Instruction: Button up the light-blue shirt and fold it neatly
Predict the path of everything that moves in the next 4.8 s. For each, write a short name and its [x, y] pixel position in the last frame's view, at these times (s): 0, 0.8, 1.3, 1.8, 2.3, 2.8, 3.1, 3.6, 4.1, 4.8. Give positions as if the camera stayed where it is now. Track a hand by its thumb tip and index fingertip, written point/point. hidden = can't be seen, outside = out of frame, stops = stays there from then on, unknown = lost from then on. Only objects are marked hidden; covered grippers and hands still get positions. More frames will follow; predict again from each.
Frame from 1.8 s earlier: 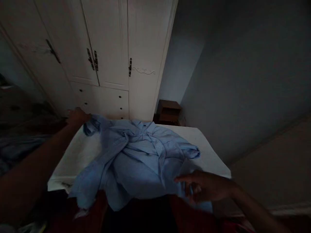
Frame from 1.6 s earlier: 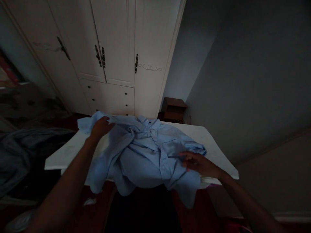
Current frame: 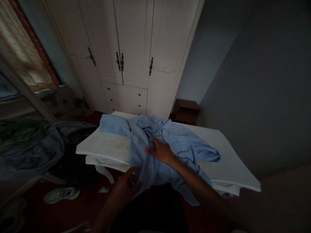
light-blue button-up shirt: [158, 148] [156, 151] [155, 154] [158, 148] [157, 147] [157, 147] [159, 148] [156, 150] [158, 149] [159, 152]
left hand: [142, 183]/[141, 171] [143, 174]/[137, 173] [120, 173]/[121, 176] [124, 163]/[121, 158] [172, 147]/[166, 138] [171, 149]/[165, 139] [170, 151]/[166, 141] [144, 116]/[141, 113] [147, 112]/[145, 114] unknown
right hand: [147, 151]/[150, 139] [175, 154]/[173, 148] [176, 163]/[173, 156] [213, 153]/[211, 145] [222, 149]/[217, 145] [238, 153]/[234, 153] [235, 160]/[229, 158] [180, 131]/[179, 127] [174, 114]/[173, 115] [169, 126]/[165, 122]

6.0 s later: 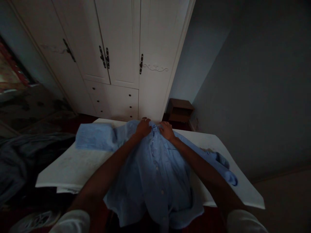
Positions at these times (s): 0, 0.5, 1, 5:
left hand: [150, 126]/[150, 121] [141, 214]/[137, 229] [159, 228]/outside unknown
right hand: [160, 128]/[158, 124] [168, 156]/[164, 145] [208, 211]/[190, 199] [190, 168]/[188, 167]

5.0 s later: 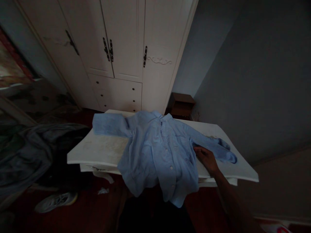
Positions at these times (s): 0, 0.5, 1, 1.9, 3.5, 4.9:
light-blue button-up shirt: [159, 150] [161, 153] [162, 157] [158, 156] [156, 151] [161, 148]
right hand: [195, 149]/[193, 149] [195, 150]/[193, 149] [195, 150]/[192, 150] [117, 137]/[119, 128] [167, 128]/[163, 124] [167, 119]/[166, 117]

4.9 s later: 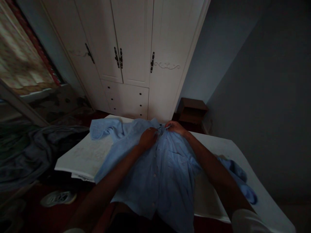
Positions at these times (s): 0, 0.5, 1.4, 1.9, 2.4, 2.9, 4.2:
light-blue button-up shirt: [155, 163] [155, 164] [151, 167] [151, 166] [151, 169] [151, 166] [151, 169]
left hand: [157, 135]/[159, 132] [159, 152]/[161, 141] [151, 222]/[147, 217] [152, 204]/[147, 201] [129, 214]/[130, 209] [135, 214]/[136, 212] [144, 210]/[143, 208]
right hand: [167, 129]/[166, 127] [165, 130]/[162, 128] [166, 205]/[156, 203] [166, 220]/[160, 213] [149, 211]/[152, 205] [153, 207]/[151, 211] [147, 221]/[151, 211]

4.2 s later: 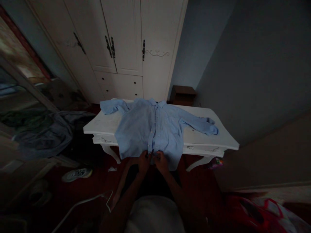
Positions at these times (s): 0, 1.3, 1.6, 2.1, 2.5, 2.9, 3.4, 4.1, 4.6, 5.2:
left hand: [151, 153]/[150, 154] [167, 159]/[169, 159] [162, 156]/[161, 161] [156, 157]/[156, 162] [154, 158]/[154, 158] [157, 157]/[157, 161] [157, 167]/[159, 168] [150, 155]/[152, 155] unknown

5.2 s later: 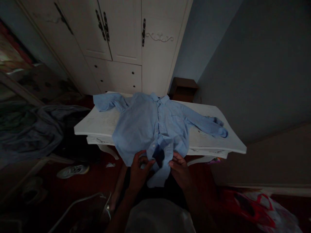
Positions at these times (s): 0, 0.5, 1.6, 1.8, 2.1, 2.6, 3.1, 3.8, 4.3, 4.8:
left hand: [153, 160]/[146, 152] [158, 164]/[160, 161] [166, 161]/[171, 158] [165, 158]/[168, 157] [164, 158]/[167, 155] [162, 157]/[165, 151] [161, 158]/[164, 153] [161, 160]/[166, 153] [162, 158]/[160, 151] [159, 155]/[162, 153]
right hand: [170, 162]/[169, 154] [165, 159]/[168, 152] [177, 154]/[183, 145] [170, 158]/[174, 148] [170, 157]/[175, 149] [169, 158]/[172, 150] [169, 159]/[171, 150] [170, 161]/[169, 151] [165, 163]/[164, 149] [166, 161]/[166, 149]

